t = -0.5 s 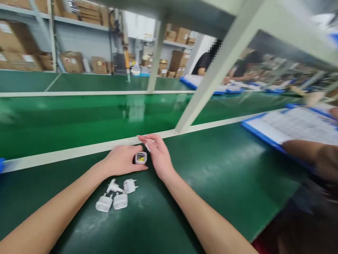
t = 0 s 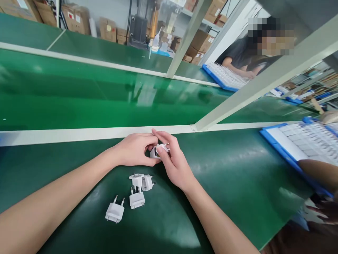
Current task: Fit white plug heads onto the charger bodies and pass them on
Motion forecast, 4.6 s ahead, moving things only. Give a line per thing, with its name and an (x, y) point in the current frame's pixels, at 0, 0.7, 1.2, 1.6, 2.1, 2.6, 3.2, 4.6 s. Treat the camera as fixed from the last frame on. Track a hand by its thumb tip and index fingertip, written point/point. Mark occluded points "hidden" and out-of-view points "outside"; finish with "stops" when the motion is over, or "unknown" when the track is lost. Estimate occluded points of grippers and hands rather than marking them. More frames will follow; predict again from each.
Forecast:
white two-pin plug head: (163, 149) (165, 145) (157, 149) (161, 146) (163, 146) (155, 148) stops
left hand: (159, 160)/(153, 153) (164, 164)/(160, 146) (164, 159)/(149, 150) stops
right hand: (158, 147)/(157, 133) (171, 137)/(170, 144) (162, 143)/(162, 145) (166, 138)/(164, 143) (167, 138)/(167, 141) (160, 150)/(161, 147) (162, 147)/(161, 147) (160, 146)/(159, 150)

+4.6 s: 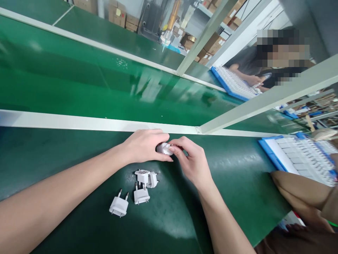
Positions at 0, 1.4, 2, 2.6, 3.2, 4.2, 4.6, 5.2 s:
white charger body: (161, 148) (144, 107) (139, 101) (181, 113) stops
white two-pin plug head: (167, 149) (149, 106) (143, 97) (186, 110) stops
white charger body: hidden hidden outside (67, 134) (173, 162) (163, 151) (163, 153) (165, 160)
white two-pin plug head: (153, 179) (153, 179) (152, 173) (154, 160) (181, 139) (170, 149) (169, 149) (176, 145)
left hand: (172, 158)/(158, 148) (147, 115)/(139, 111) (142, 108)/(139, 91) outside (169, 164)/(168, 150) (167, 157)/(161, 152) (163, 157)/(162, 149) (169, 169)/(164, 153)
right hand: (170, 146)/(167, 149) (183, 138)/(183, 133) (147, 180)/(144, 172) (152, 162)/(146, 157) (188, 140)/(183, 138) (172, 150)/(172, 144) (171, 150)/(172, 145) (178, 146)/(182, 141)

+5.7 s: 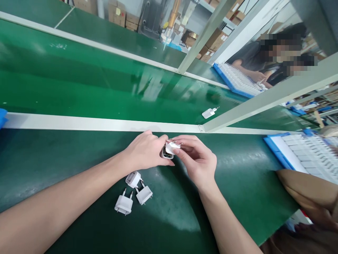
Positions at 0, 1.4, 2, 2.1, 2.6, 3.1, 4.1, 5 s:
white charger body: (166, 153) (164, 153) (159, 138) (130, 102) (191, 118) stops
white two-pin plug head: (172, 147) (170, 151) (164, 136) (137, 99) (195, 115) stops
white charger body: hidden hidden hidden hidden hidden (7, 116) (160, 159) (153, 159)
white two-pin plug head: (144, 195) (144, 195) (144, 195) (144, 195) (142, 183) (153, 161) (175, 145) (172, 141)
left hand: (173, 163)/(163, 149) (171, 161)/(160, 149) (162, 140)/(151, 135) (139, 110)/(131, 106) (98, 95)/(80, 78) (67, 90)/(57, 89) (163, 164)/(157, 148) (157, 174)/(152, 160)
right hand: (174, 149)/(175, 144) (169, 152)/(169, 150) (176, 146)/(180, 133) (180, 140)/(183, 128) (145, 189)/(141, 174) (151, 164)/(155, 160) (170, 149)/(175, 140) (175, 141)/(179, 129)

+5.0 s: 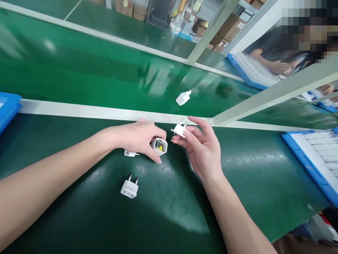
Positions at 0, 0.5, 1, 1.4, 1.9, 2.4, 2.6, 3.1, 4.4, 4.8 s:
white charger body: (160, 146) (164, 147) (165, 148) (162, 148) (162, 148) (161, 147) (159, 143) (98, 66) (185, 106) (185, 106)
white two-pin plug head: (180, 130) (170, 138) (174, 143) (169, 145) (168, 146) (167, 147) (165, 141) (105, 60) (194, 101) (194, 101)
white charger body: hidden hidden hidden hidden hidden hidden hidden outside outside (170, 143)
white two-pin plug head: (130, 153) (130, 153) (130, 153) (130, 153) (130, 153) (130, 153) (130, 153) (130, 153) (162, 155) (197, 134)
left hand: (163, 163)/(158, 149) (173, 164)/(161, 142) (168, 161)/(159, 148) (168, 159)/(159, 148) (168, 158)/(158, 148) (169, 160)/(158, 148) (164, 152)/(155, 140) (126, 89)/(113, 83) (30, 72)/(12, 74) (156, 137)/(164, 132)
right hand: (183, 130)/(187, 119) (170, 140)/(168, 133) (171, 144)/(177, 140) (167, 146)/(169, 144) (164, 149)/(166, 148) (163, 149)/(165, 150) (168, 141)/(172, 135) (170, 131)/(173, 124) (155, 152)/(157, 143) (185, 131)/(191, 123)

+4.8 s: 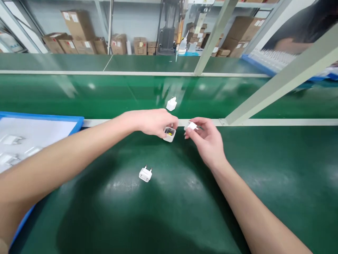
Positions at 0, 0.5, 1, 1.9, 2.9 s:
white charger body: (169, 134) (178, 129) (172, 126) (164, 123) (159, 119)
white two-pin plug head: (191, 127) (185, 132) (187, 130) (181, 137) (182, 139)
left hand: (164, 136)/(171, 132) (183, 147)/(176, 141) (186, 150)/(177, 141) stops
right hand: (184, 127)/(190, 122) (186, 137)/(182, 133) (188, 129)/(188, 130) (182, 140)/(183, 141) (180, 141)/(185, 144)

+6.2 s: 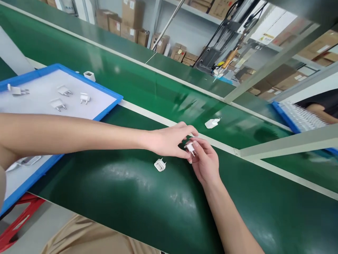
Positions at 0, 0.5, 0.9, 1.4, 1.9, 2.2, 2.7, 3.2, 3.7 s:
white charger body: (89, 76) (89, 76) (89, 76) (130, 97) (193, 144) (189, 149) (189, 152) (187, 150) (188, 149)
white two-pin plug head: (190, 147) (187, 145) (188, 144) (189, 142) (209, 142) (203, 146) (204, 146) (195, 147) (196, 147)
left hand: (187, 156)/(195, 140) (136, 100)/(140, 85) (115, 79)/(111, 74) (133, 99)/(134, 97) (201, 148)/(200, 144) (200, 152)/(192, 146) (195, 153)/(191, 148) (196, 156)/(189, 146) (197, 155)/(189, 145)
right hand: (193, 141)/(191, 139) (184, 145)/(184, 140) (188, 142)/(188, 138) (188, 141)/(186, 136) (212, 141)/(211, 137) (204, 146)/(204, 142) (203, 143)/(205, 147) (195, 147)/(195, 147) (194, 147)/(194, 148)

